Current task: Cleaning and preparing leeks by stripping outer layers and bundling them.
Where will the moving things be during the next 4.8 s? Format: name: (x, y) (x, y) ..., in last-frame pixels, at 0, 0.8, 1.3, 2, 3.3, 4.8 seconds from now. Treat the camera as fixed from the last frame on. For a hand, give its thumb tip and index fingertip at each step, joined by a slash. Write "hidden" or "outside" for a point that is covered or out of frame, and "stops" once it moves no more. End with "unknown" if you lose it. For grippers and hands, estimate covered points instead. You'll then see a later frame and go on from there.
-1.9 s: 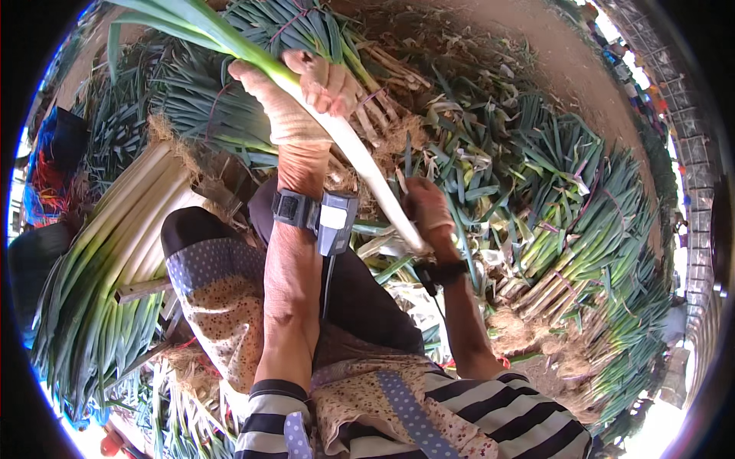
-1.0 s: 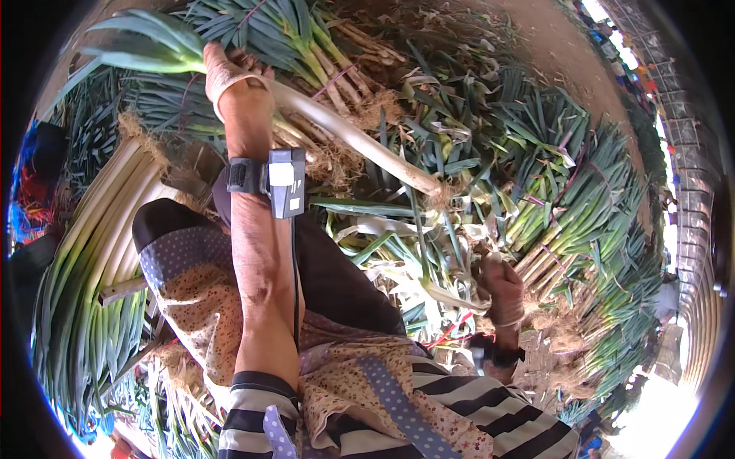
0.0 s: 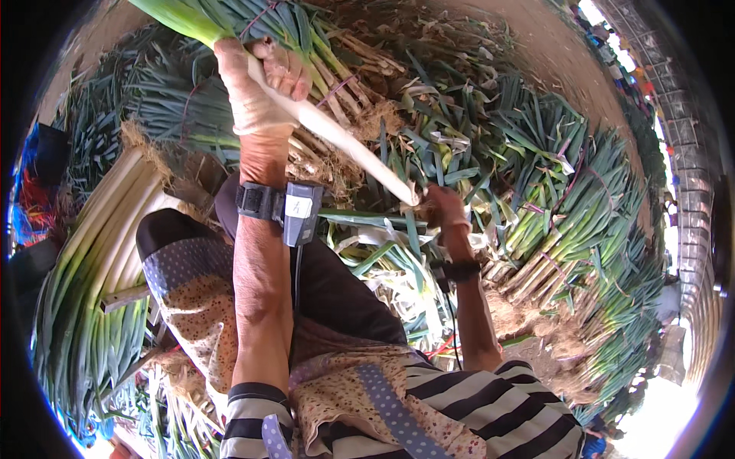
leek with long white stalk: (293, 106) (292, 108) (293, 110) (294, 110) (227, 110) (154, 410)
left hand: (218, 41)/(266, 52) (222, 38)/(266, 52) (209, 47)/(253, 56) (220, 49)/(249, 61) (175, 66)/(206, 70) (150, 394)/(153, 388)
right hand: (431, 180)/(426, 186) (430, 269)/(440, 270) (409, 228)/(424, 213) (454, 238)/(497, 206) (449, 298)/(453, 293) (381, 243)/(385, 233)

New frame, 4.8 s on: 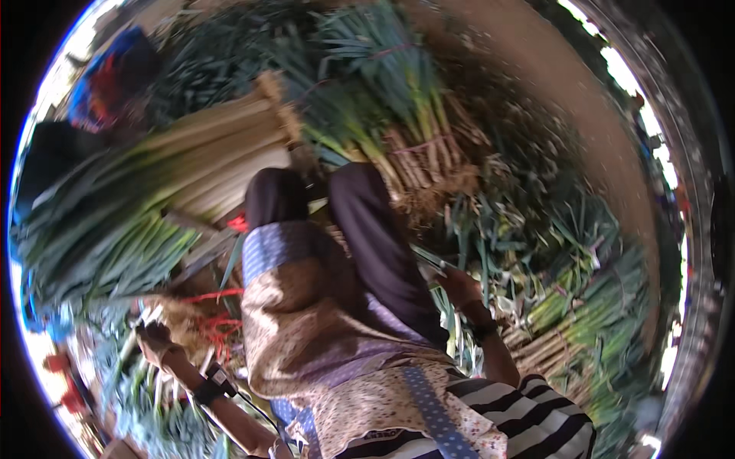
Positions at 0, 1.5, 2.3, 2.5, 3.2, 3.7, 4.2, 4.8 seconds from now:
slender leek with green leaves: hidden (426, 142) (501, 153) (491, 149) (480, 137) (499, 116) (514, 129) (491, 133)
left hand: (141, 322)/(147, 318) (401, 93)/(411, 107) (505, 123)/(508, 130) (499, 115)/(499, 124) (457, 80)/(476, 97) (503, 135)/(504, 152) (501, 114)/(505, 126) (503, 115)/(492, 113)
right hand: (439, 279)/(443, 272) (455, 207)/(466, 207) (488, 237)/(492, 226) (503, 181)/(500, 177) (500, 287)/(514, 274) (487, 216)/(488, 218) (510, 227)/(504, 231) (499, 170)/(515, 165)

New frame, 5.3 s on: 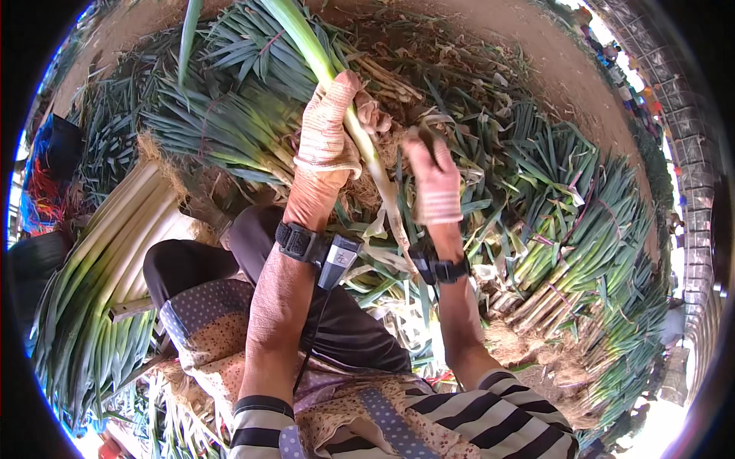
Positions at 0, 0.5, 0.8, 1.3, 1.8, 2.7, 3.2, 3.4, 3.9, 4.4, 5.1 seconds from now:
slender leek with green leaves: (350, 120) (360, 113) (318, 119) (306, 139) (318, 143) (338, 140) (318, 153) (317, 156) (308, 160) (304, 163) (323, 162)
left hand: (347, 76)/(355, 90) (347, 78)/(381, 78) (267, 75)/(326, 71) (197, 83)/(256, 70) (221, 79)/(285, 62) (275, 84)/(355, 119) (234, 74)/(303, 85) (235, 76)/(303, 85) (238, 78)/(303, 86) (236, 79)/(296, 86) (251, 65)/(302, 75)
right hand: (408, 144)/(412, 133) (393, 172)/(398, 159) (417, 215)/(421, 209) (465, 296)/(467, 299) (409, 229)/(435, 202) (378, 228)/(369, 206) (427, 214)/(422, 210) (385, 234)/(380, 221) (429, 283)/(429, 289) (428, 267)/(427, 241) (426, 299)/(421, 303)

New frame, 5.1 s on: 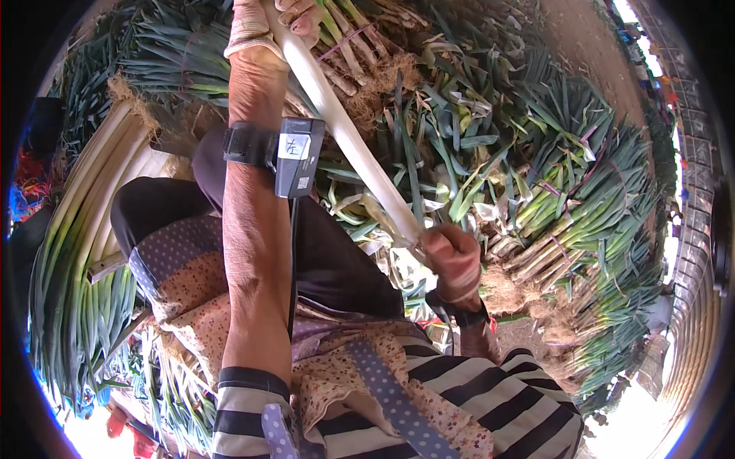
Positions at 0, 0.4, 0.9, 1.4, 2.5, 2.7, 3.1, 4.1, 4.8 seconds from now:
slender leek with green leaves: (301, 63) (276, 50) (298, 48) (288, 47) (262, 16) (267, 15) (277, 18) (279, 27) (305, 37)
left hand: outside outside outside outside outside (194, 1)/outside outside/(309, 18) outside unknown
right hand: (425, 234)/(418, 239) (439, 242)/(464, 206) (405, 212)/(407, 190) (470, 258)/(486, 240) (369, 108)/(379, 88) (369, 118)/(371, 107) (383, 111)/(378, 105) (431, 208)/(445, 195) (368, 122)/(368, 122)

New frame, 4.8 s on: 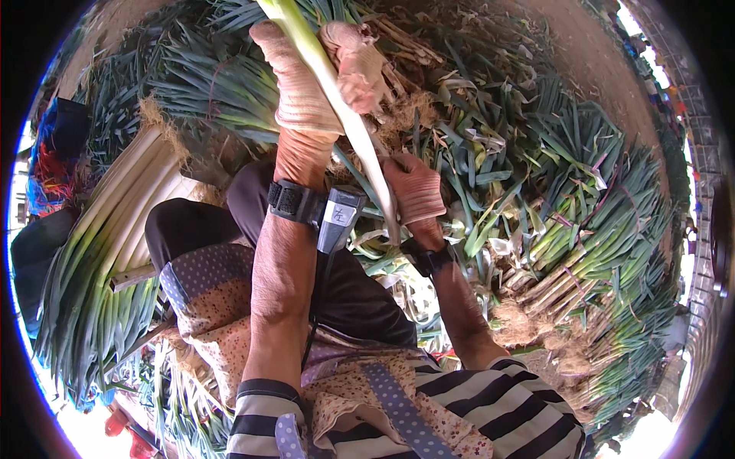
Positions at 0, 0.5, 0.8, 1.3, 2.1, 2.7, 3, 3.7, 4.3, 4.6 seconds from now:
slender leek with green leaves: (324, 75) (321, 96) (334, 95) (284, 85) (96, 334) (172, 349) stops
thick leek with broad green leaves: hidden hidden hidden hidden (286, 124) (286, 124) (286, 124) (275, 92) (289, 98) (274, 132)
right hand: (384, 162)/(383, 162) (414, 228)/(419, 232) (426, 261)/(427, 260) (385, 226)/(407, 188) (327, 180)/(332, 171) (329, 160)/(341, 151) (317, 154)/(331, 148) (362, 144)/(377, 149) (381, 190)/(378, 179) (390, 216)/(401, 203)

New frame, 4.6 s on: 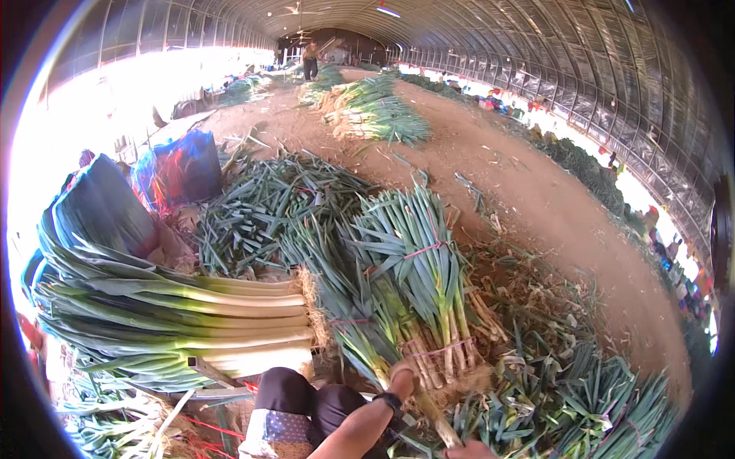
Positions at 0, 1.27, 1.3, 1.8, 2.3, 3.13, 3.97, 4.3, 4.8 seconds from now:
thick leek with broad green leaves: (388, 361) (408, 352) (414, 354) (411, 360) (424, 372) (505, 419) (511, 323) (452, 318) (429, 264)
left hand: (415, 371)/(414, 372) (373, 322)/(369, 323) (372, 329)/(367, 329) (359, 332)/(360, 320) (368, 282)/(364, 277) (479, 392)/(471, 390) (503, 324)/(507, 323) (439, 311)/(462, 319) (409, 301)/(425, 306)
right hand: (446, 448)/(453, 443) (460, 419)/(467, 416) (461, 418)/(469, 416) (464, 430)/(474, 425) outside outside (486, 446)/(501, 437) (454, 426)/(468, 414) (433, 341)/(448, 328)

